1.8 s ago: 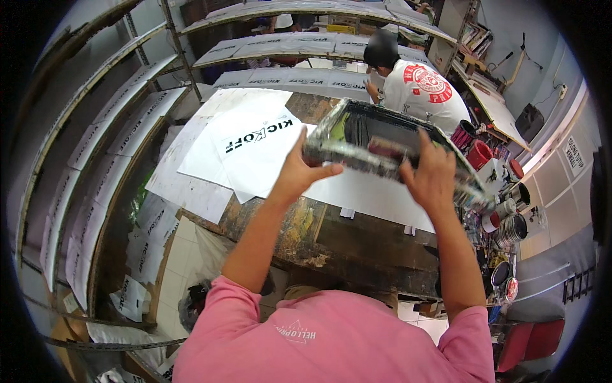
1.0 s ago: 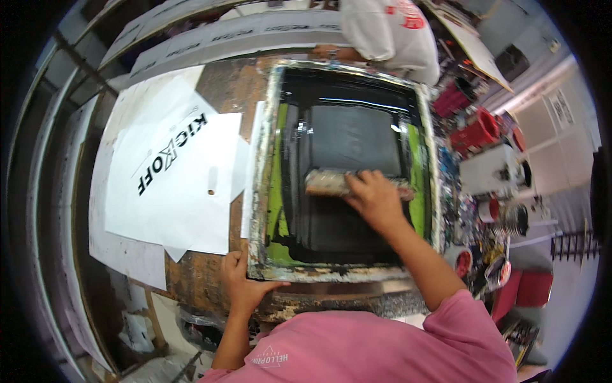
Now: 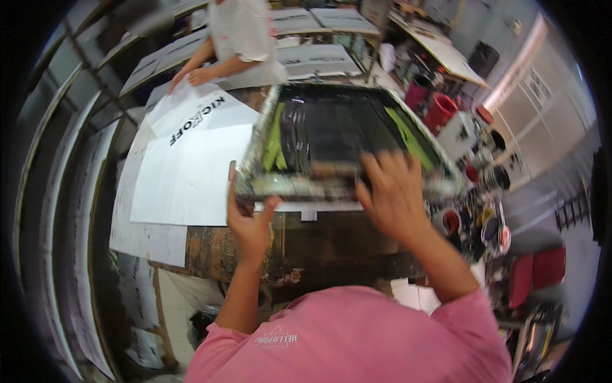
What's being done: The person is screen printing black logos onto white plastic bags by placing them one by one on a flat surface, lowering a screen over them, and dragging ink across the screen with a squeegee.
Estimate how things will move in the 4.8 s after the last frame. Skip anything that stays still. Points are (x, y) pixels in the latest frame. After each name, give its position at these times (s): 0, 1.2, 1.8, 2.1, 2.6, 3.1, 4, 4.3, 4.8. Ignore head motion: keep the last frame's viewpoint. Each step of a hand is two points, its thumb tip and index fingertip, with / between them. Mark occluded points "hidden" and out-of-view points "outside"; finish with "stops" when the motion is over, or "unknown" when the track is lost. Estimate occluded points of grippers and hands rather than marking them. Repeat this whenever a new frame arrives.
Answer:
ink-stained screen printing frame: (342, 144) (317, 80) (340, 113) (336, 153) (334, 160) (339, 160) (315, 103) (297, 80) (320, 89)
wooden squeegee: (363, 172) (353, 48) (363, 125) (353, 181) (337, 117) (354, 219) (351, 79) (351, 42) (344, 58)
white plastic bag: (311, 207) (301, 187) (193, 186) stops
white plastic bag: hidden (326, 182) (326, 182) (326, 182) (326, 182) (326, 182) (326, 182) (326, 161) (276, 196)
left hand: (281, 204)/(237, 175) (233, 196)/(221, 186) (256, 200)/(220, 157) (291, 246)/(260, 213) (292, 257)/(261, 223) (289, 251)/(263, 225) (313, 233)/(271, 202) (307, 195)/(281, 170) (199, 205)/(187, 191)
right hand: (356, 182)/(365, 158) (370, 55)/(381, 42) (359, 136)/(374, 87) (359, 188)/(348, 171) (330, 124)/(332, 113) (345, 229)/(345, 208) (364, 85)/(382, 77) (363, 42)/(379, 44) (365, 61)/(379, 51)

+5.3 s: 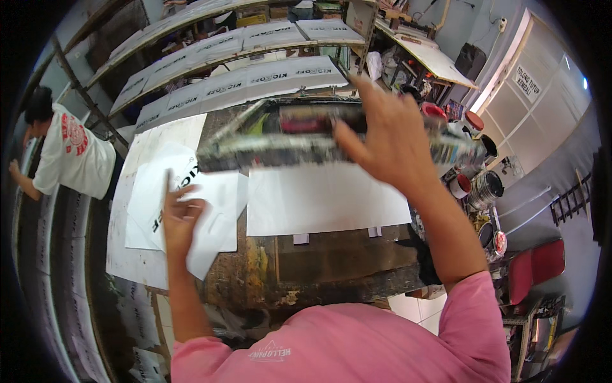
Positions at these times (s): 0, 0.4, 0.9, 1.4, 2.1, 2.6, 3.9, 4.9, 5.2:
ink-stained screen printing frame: (335, 132) (330, 178) (326, 182) (330, 176) (303, 129) (286, 90) (329, 178) (330, 177) (323, 153)
wooden squeegee: (335, 120) (343, 246) (329, 163) (338, 197) (353, 104) (357, 48) (327, 134) (346, 234) (339, 166)
white plastic bag: (325, 199) (325, 199) (325, 199) (325, 199) (325, 199) (319, 171) (175, 169) stops
left hand: (194, 214)/(169, 185) (285, 269)/(256, 243) (287, 283)/(255, 255) (287, 273)/(250, 240) (301, 250)/(260, 222) (272, 196)/(255, 180) (285, 276)/(256, 251) (281, 263)/(255, 238) (279, 227)/(231, 199)
right hand: (335, 130)/(356, 85) (340, 257)/(338, 238) (323, 174)/(321, 158) (330, 202)/(336, 192) (366, 106)/(377, 92) (378, 47)/(386, 34) (323, 140)/(317, 130) (335, 248)/(340, 230) (348, 178)/(355, 152)

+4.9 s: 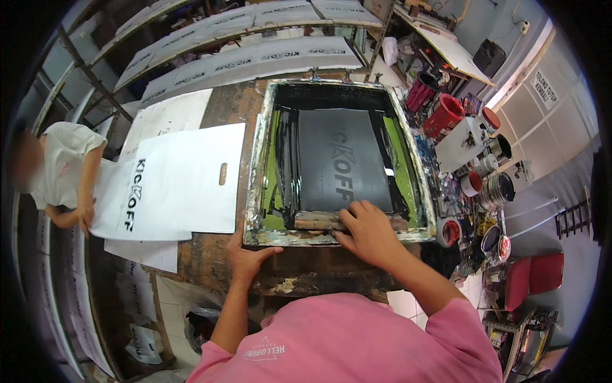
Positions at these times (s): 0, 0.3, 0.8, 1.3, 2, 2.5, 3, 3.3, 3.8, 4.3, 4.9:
ink-stained screen printing frame: (337, 161) (330, 135) (290, 73) (298, 82) (340, 165) (334, 172) (333, 165) (330, 159) (316, 114) (311, 48) (334, 88)
wooden squeegee: (349, 222) (347, 150) (339, 34) (332, 41) (348, 214) (336, 179) (327, 135) (351, 218) (339, 77) (340, 67) (342, 54)
white plastic bag: (313, 200) (313, 200) (324, 160) (269, 186) (186, 179) (186, 179) (186, 179) (186, 179) (186, 179) hidden hidden
white plastic bag: hidden hidden hidden (358, 132) (358, 132) (358, 132) (358, 132) (358, 132) (358, 132) (327, 133) (178, 190)
left hand: (279, 247)/(253, 219) (278, 211)/(229, 178) (300, 210)/(267, 179) (191, 199)/(179, 184) (282, 242)/(255, 212) (281, 267)/(250, 239) (281, 262)/(251, 229) (282, 243)/(245, 209) (304, 240)/(265, 206) (267, 176)/(251, 160) (140, 196)/(123, 176)
right hand: (337, 236)/(343, 218) (356, 164)/(366, 136) (368, 33)/(379, 32) (365, 50)/(377, 36) (341, 227)/(344, 205) (327, 192)/(324, 170) (321, 140)/(328, 135) (345, 233)/(346, 211) (346, 84)/(358, 52) (360, 28)/(384, 41) (348, 49)/(380, 61)

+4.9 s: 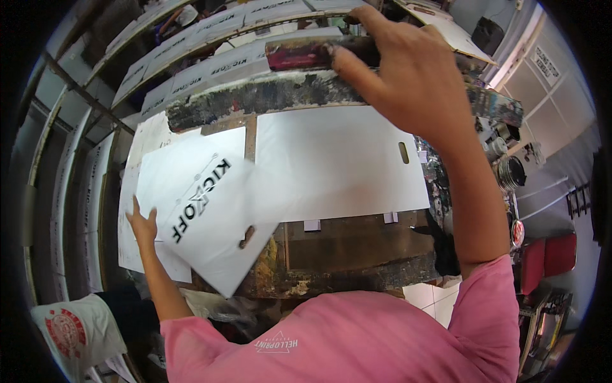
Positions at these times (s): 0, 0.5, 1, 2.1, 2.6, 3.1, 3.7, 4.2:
ink-stained screen printing frame: (330, 91) (341, 161) (341, 165) (346, 149) (307, 75) (321, 77) (341, 149) (341, 164)
wooden squeegee: (335, 53) (350, 173) (333, 116) (342, 143) (331, 95) (315, 37) (354, 178) (350, 212)
white plastic bag: (339, 165) (339, 165) (339, 165) (339, 165) (334, 156) (296, 178) (186, 189) (186, 189)
left hand: (148, 211)/(129, 194) (292, 257)/(264, 233) (292, 268)/(263, 242) (283, 211)/(227, 179) (317, 222)/(280, 190) (216, 210)/(202, 193) (269, 232)/(235, 190) (296, 265)/(263, 237)
right hand: (341, 48)/(377, 56) (353, 180)/(341, 166) (319, 125)/(322, 112) (340, 153)/(362, 134) (337, 27)/(371, 37) (336, 29)/(374, 39) (341, 191)/(354, 145) (341, 228)/(338, 205)

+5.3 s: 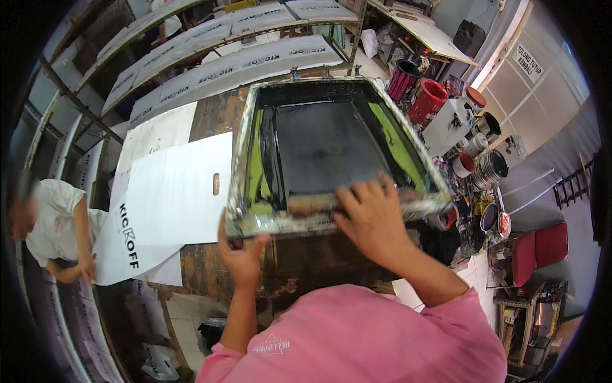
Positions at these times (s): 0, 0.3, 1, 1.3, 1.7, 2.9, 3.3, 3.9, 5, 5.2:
ink-stained screen printing frame: (327, 153) (320, 120) (287, 65) (310, 81) (308, 91) (326, 165) (324, 169) (328, 163) (317, 63) (324, 76)
wooden squeegee: (344, 202) (329, 107) (300, 27) (313, 47) (319, 57) (310, 102) (321, 151) (340, 218) (305, 36) (311, 45)
white plastic bag: (366, 125) (366, 125) (311, 135) (325, 135) (237, 201) (144, 191) (144, 191) (144, 191) hidden hidden
white plastic bag: hidden hidden hidden (324, 173) (324, 173) hidden hidden hidden (329, 113) (312, 143)
left hand: (268, 235)/(225, 208) (289, 217)/(245, 187) (305, 227)/(267, 200) (250, 185)/(235, 173) (166, 235)/(156, 226) (285, 262)/(250, 248) (282, 266)/(247, 240) (277, 245)/(243, 225) (257, 172)/(240, 157) (210, 202)/(195, 193)
right hand: (334, 216)/(341, 193) (324, 115)/(348, 100) (317, 31)/(337, 21) (316, 47)/(338, 30) (320, 58)/(340, 37) (303, 107)/(299, 99) (312, 163)/(310, 146) (326, 228)/(333, 212) (310, 20)/(344, 43) (319, 40)/(348, 53)

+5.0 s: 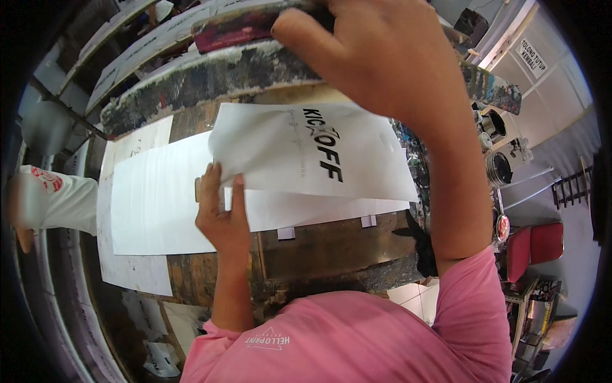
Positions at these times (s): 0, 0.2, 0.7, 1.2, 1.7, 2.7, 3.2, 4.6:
ink-stained screen printing frame: (296, 67) (307, 84) (315, 119) (315, 163) (314, 163) (318, 153) (292, 81) (312, 126)
wooden squeegee: (277, 27) (287, 40) (309, 80) (332, 238) (313, 150) (320, 150) (290, 37) (315, 100)
white plastic bag: (311, 153) (293, 168) (154, 259) (154, 259) (154, 259) (154, 259) (154, 259) hidden
white plastic bag: (316, 211) (316, 211) (316, 211) (316, 211) (316, 211) (316, 211) (310, 165) (154, 225)
left hand: (237, 184)/(217, 167) (191, 215)/(175, 205) (151, 230)/(125, 225) (272, 263)/(236, 241) (273, 272)/(236, 249) (240, 230)/(172, 200) (290, 237)/(244, 213) (201, 215)/(158, 174)
right hand: (282, 3)/(336, 34) (298, 33)/(342, 48) (303, 84)/(325, 18) (320, 251)/(317, 229) (302, 161)/(301, 146) (314, 163)/(336, 136) (301, 36)/(329, 19) (306, 102)/(335, 36)

